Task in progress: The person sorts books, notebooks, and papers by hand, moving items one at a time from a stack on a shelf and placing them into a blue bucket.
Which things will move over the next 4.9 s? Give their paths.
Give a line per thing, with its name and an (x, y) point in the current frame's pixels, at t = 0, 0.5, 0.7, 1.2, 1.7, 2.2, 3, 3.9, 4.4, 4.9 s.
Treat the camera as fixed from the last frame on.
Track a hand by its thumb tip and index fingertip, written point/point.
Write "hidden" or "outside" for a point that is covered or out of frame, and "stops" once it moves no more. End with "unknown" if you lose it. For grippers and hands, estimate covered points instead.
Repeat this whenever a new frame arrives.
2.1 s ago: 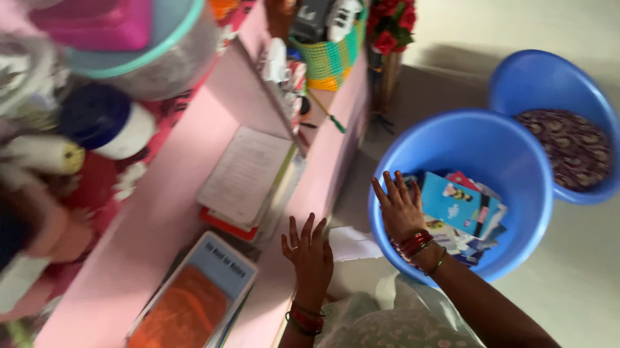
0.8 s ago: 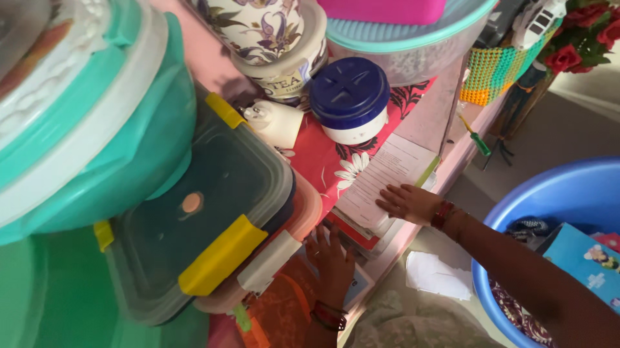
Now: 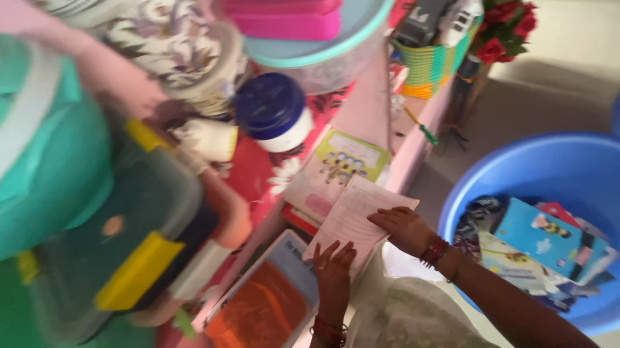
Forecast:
white sheet of printed text: (358, 224) (453, 218) (547, 216) (548, 236) stops
green and white cartoon booklet: (337, 171) (337, 171) (337, 171) (337, 171) (337, 171) (348, 182) (463, 208) (569, 188) stops
left hand: (346, 266)/(353, 251) (393, 262)/(400, 253) (405, 265)/(417, 257) (389, 262)/(393, 250) (344, 256)/(338, 245) (326, 240)/(319, 221) (374, 250)/(376, 222) (395, 265)/(392, 239) (367, 257)/(361, 233) (324, 252)/(313, 230)
right hand: (389, 234)/(371, 218) (483, 233)/(470, 220) (556, 219)/(545, 198) (470, 244)/(459, 215) (389, 218)/(372, 199) (378, 187)/(361, 174) (482, 226)/(478, 209) (486, 245)/(492, 221) (448, 223)/(446, 197) (372, 185)/(358, 174)

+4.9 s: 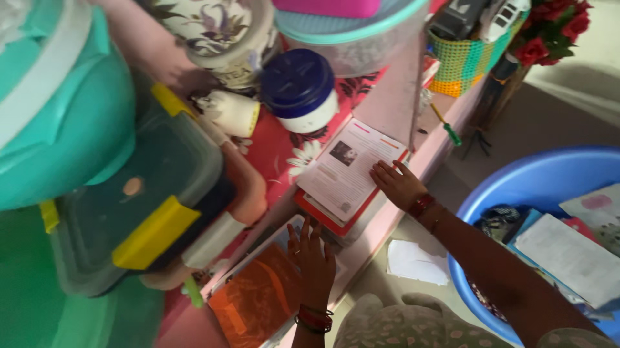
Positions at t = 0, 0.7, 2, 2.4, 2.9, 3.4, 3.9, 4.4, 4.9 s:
white printed pages with photo: (351, 169) (351, 168) (585, 246) (567, 248) stops
pink notebook with two cartoon children: hidden hidden (380, 172) (380, 172) (380, 172) (366, 160) (367, 165) (401, 213) (556, 220)
left hand: (326, 246)/(318, 222) (333, 235)/(327, 212) (477, 285)/(499, 278) (422, 272)/(428, 252) (360, 254)/(357, 235) (327, 236)/(322, 218) (326, 232)/(319, 215) (348, 245)/(344, 220) (405, 255)/(409, 228)
right hand: (386, 185)/(373, 171) (380, 184)/(367, 177) (585, 288)/(586, 268) (490, 274)/(487, 243) (424, 218)/(413, 199) (373, 197)/(362, 185) (383, 171)/(366, 160) (417, 229)/(408, 216) (559, 252)/(550, 214)

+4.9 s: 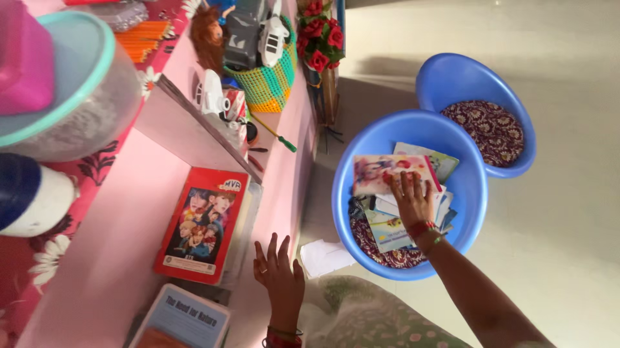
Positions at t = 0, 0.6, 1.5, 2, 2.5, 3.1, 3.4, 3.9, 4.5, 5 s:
pink notebook with two cartoon children: (395, 175) (418, 178) (418, 178) (418, 178) (418, 178) hidden hidden hidden hidden hidden
red notebook with band photo: (202, 224) (202, 224) (241, 212) (264, 239) (385, 198) (429, 191) stops
Social Studies textbook: hidden hidden (216, 197) (216, 197) (216, 197) (216, 197) (216, 197) (247, 204) (303, 216) (401, 182)
left hand: (296, 262)/(286, 237) (283, 273)/(266, 252) (275, 268)/(248, 250) (256, 275)/(257, 255) (313, 249)/(311, 230) (305, 268)/(296, 246) (290, 273)/(277, 253) (250, 274)/(231, 258) (269, 263)/(255, 244) (311, 259)/(302, 237)
right hand: (410, 197)/(391, 172) (332, 225)/(313, 211) (291, 210)/(273, 200) (306, 244)/(290, 233) (398, 212)/(386, 197) (363, 231)/(348, 215) (335, 223)/(316, 210) (286, 204)/(267, 194) (323, 224)/(308, 214) (406, 194)/(400, 181)

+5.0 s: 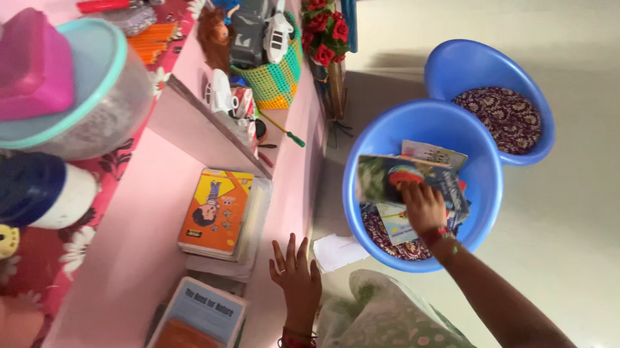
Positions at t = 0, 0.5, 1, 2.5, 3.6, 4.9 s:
Social Studies textbook: (407, 180) (437, 171) stops
orange and yellow cartoon notebook: (217, 211) (217, 211) (217, 211) (238, 196) (259, 194) (274, 214)
left hand: (314, 261)/(304, 239) (325, 274)/(313, 250) (311, 276)/(297, 253) (260, 265)/(239, 249) (256, 244)/(245, 234) (267, 250)/(260, 235)
right hand: (411, 192)/(404, 179) (384, 216)/(378, 195) (361, 212)/(351, 193) (268, 198)/(257, 194) (279, 233)/(262, 217) (305, 220)/(293, 215)

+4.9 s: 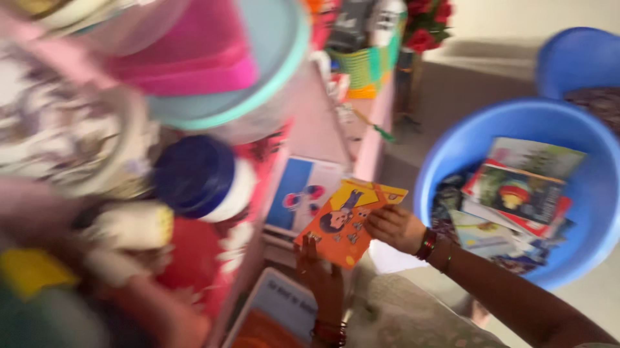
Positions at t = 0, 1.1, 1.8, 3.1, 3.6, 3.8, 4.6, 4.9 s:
orange and yellow cartoon notebook: (349, 220) (517, 201) stops
blue and white notebook with pink motif: (303, 197) (303, 197) (303, 197) (367, 215) (455, 236) (491, 225) (522, 180) (522, 180)
left hand: (327, 257)/(323, 239) (416, 267)/(401, 244) (369, 271)/(355, 252) (363, 260)/(354, 226) (425, 246)/(448, 229) (465, 242)/(486, 229) (427, 252)/(412, 227) (409, 257)/(395, 233)
right hand: (378, 230)/(366, 222) (503, 221)/(481, 197) (421, 216)/(408, 202) (382, 229)/(364, 217) (465, 240)/(448, 212) (511, 233)/(485, 217) (465, 235)/(454, 210) (444, 228)/(435, 204)

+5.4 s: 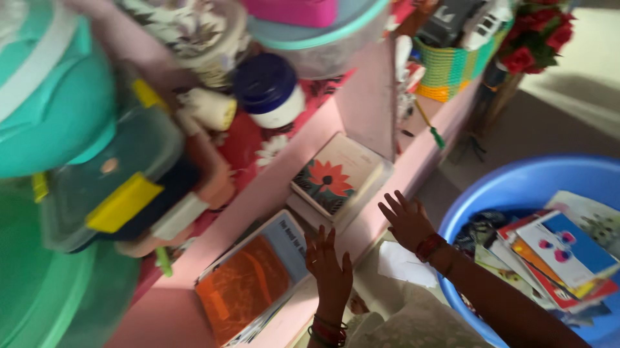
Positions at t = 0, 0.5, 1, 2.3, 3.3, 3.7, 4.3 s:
notebook with red lotus cover: (335, 175) (335, 170) (363, 193) (541, 237) stops
pale pink notebook with floral pattern: hidden hidden (323, 170) (323, 170) (332, 166) (340, 173) (366, 201)
left hand: (345, 253)/(331, 229) (308, 239)/(291, 215) (335, 245)/(320, 217) (411, 269)/(407, 232) (333, 220)/(319, 210) (341, 218)/(324, 206) (361, 244)/(350, 209)
right hand: (390, 231)/(382, 204) (357, 182)/(340, 168) (380, 211)/(366, 196) (470, 249)/(468, 223) (364, 167)/(372, 145) (370, 170)/(384, 157) (405, 221)/(407, 210)

